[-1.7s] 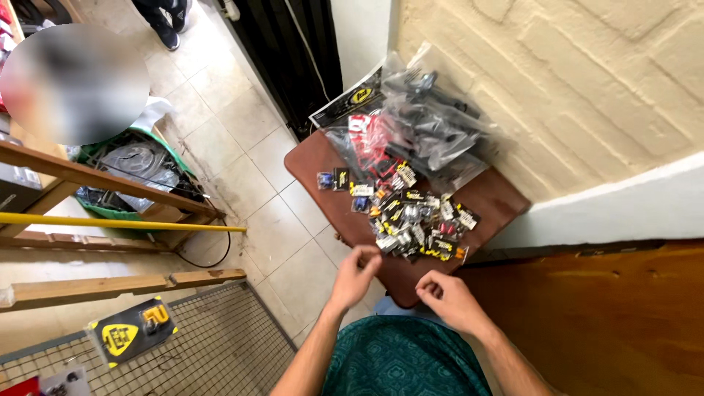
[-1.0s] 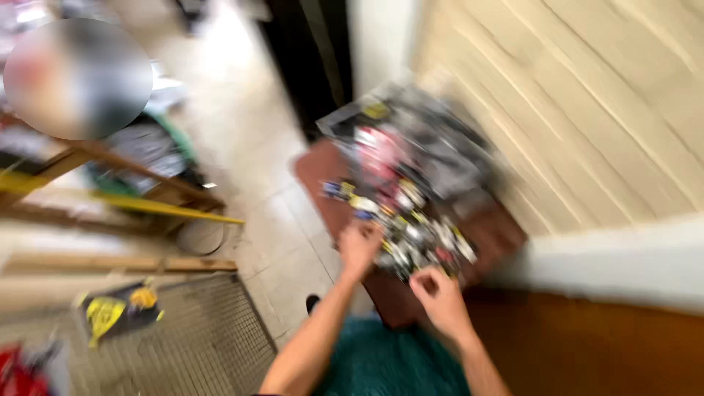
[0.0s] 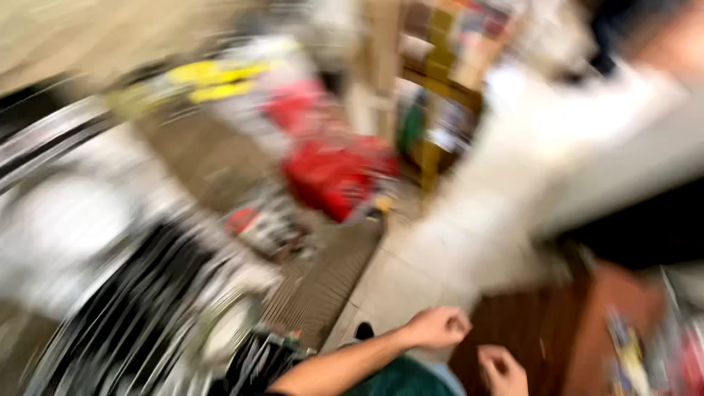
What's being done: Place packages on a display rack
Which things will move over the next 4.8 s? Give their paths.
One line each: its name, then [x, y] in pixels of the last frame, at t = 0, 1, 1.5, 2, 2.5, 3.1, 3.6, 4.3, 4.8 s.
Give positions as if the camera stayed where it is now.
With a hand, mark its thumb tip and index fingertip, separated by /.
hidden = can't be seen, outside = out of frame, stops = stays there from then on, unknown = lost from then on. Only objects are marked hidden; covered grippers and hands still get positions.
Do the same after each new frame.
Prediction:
small Nitro packet with orange caps: hidden hidden outside [564, 283] [310, 191] [140, 89] [150, 102] [136, 95] [124, 90]
metal S-hook: hidden hidden hidden hidden hidden [72, 20] [72, 20] [72, 20] [52, 7]
left hand: [460, 338]/[470, 335] outside outside [593, 289]/[585, 283] [289, 204]/[293, 210] [141, 114]/[164, 104] [146, 126]/[166, 116] [168, 127]/[163, 124] [211, 148]/[202, 148]
right hand: [481, 364]/[479, 363] outside outside [572, 300]/[567, 297] [325, 180]/[322, 169] [134, 55]/[153, 66] [145, 77]/[167, 89] [118, 63]/[116, 63] [112, 52]/[115, 59]

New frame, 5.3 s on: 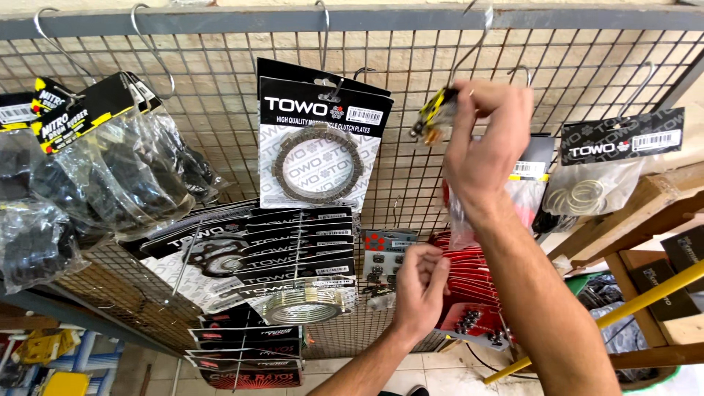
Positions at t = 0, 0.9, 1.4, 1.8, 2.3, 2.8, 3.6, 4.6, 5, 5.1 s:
small Nitro packet with orange caps: [437, 114] [420, 123] [420, 123] [420, 123] hidden hidden hidden hidden hidden hidden
metal S-hook: [475, 42] [432, 47] [432, 47] hidden hidden hidden hidden hidden hidden hidden
small Nitro packet with silver caps: [421, 124] [407, 117] hidden hidden hidden hidden hidden hidden hidden hidden
left hand: [446, 262]/[442, 254] [438, 284]/[435, 275] [463, 329]/[460, 330] unknown
right hand: [468, 89]/[461, 98] [429, 89]/[452, 80] [486, 221]/[492, 209] outside outside outside outside outside outside outside

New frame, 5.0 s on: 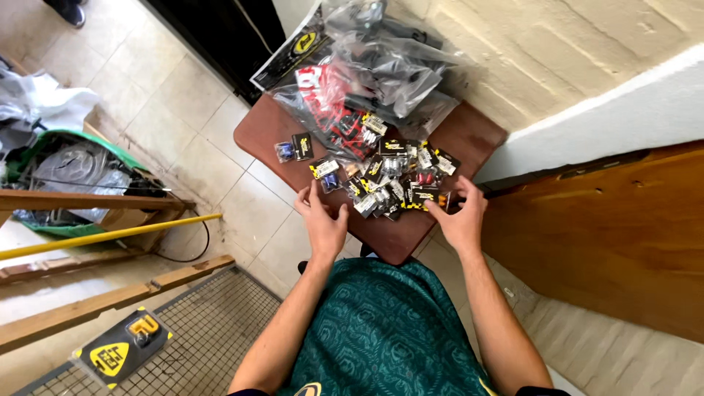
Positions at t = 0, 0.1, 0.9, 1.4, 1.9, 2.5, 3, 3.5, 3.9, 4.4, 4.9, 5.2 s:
small Nitro packet with red caps: hidden hidden hidden hidden [337, 176] [348, 164] [343, 172] [343, 173] [362, 186] [354, 215] [356, 225] [318, 225]
small Nitro packet with orange caps: [431, 200] [432, 201] [404, 204] [398, 203] [379, 187] [360, 155] [334, 177] [384, 179] [388, 203] stops
pile of small black-and-yellow packets: [393, 179] [391, 182] [374, 170] [365, 163] [376, 155] stops
left hand: [346, 207]/[315, 181] [361, 209]/[342, 178] [359, 166]/[359, 152] [339, 163]/[326, 141] [331, 169]/[314, 154] [323, 145]/[332, 142] [323, 157]/[323, 138] [315, 155]/[314, 136] [335, 167]/[330, 149] [344, 202]/[340, 182] [320, 218]/[339, 198] [263, 217]/[267, 204]
right hand: [425, 208]/[460, 180] [425, 214]/[461, 181] [406, 220]/[414, 199] [391, 217]/[405, 208] [362, 196]/[373, 177] [364, 152]/[369, 154] [346, 169]/[346, 164] [387, 178]/[393, 175] [373, 172]/[379, 159] [359, 203]/[362, 202] [350, 216]/[352, 218] [291, 215]/[293, 217]

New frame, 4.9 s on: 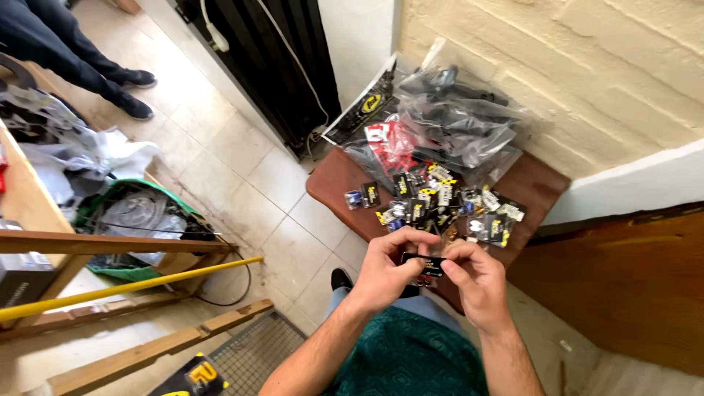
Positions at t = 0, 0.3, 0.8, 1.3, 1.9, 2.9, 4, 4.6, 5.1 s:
small Nitro packet with red caps: [424, 268] [383, 268] [280, 251] [205, 327] outside outside outside hidden hidden
left hand: [418, 262]/[438, 243] [360, 261]/[367, 249] [213, 245]/[210, 256] outside outside unknown
right hand: [445, 260]/[445, 262] [383, 259]/[385, 261] [230, 245]/[232, 247] outside/[110, 393] outside unknown

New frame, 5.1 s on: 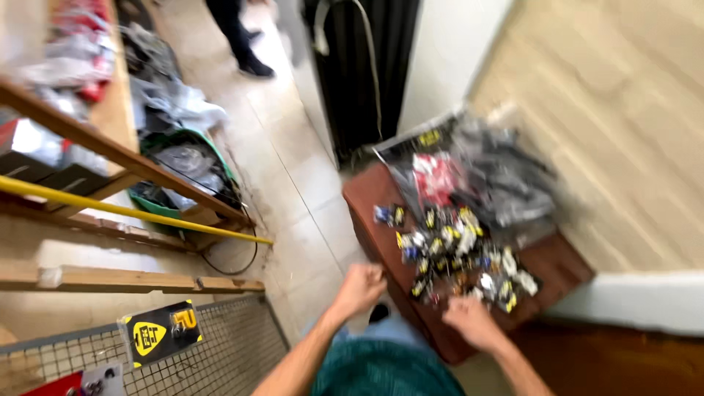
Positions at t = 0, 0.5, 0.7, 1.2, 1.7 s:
small Nitro packet with blue caps: [389, 216] [389, 216] [407, 215] [401, 220] [395, 226]
left hand: [379, 288]/[365, 286] [404, 247]/[392, 242] [409, 206]/[395, 193] [411, 219]/[412, 214] [425, 225]/[438, 220]
right hand: [443, 317]/[464, 319] [464, 289]/[496, 303] [469, 284]/[494, 303] [461, 261]/[479, 286] [413, 277]/[419, 300]

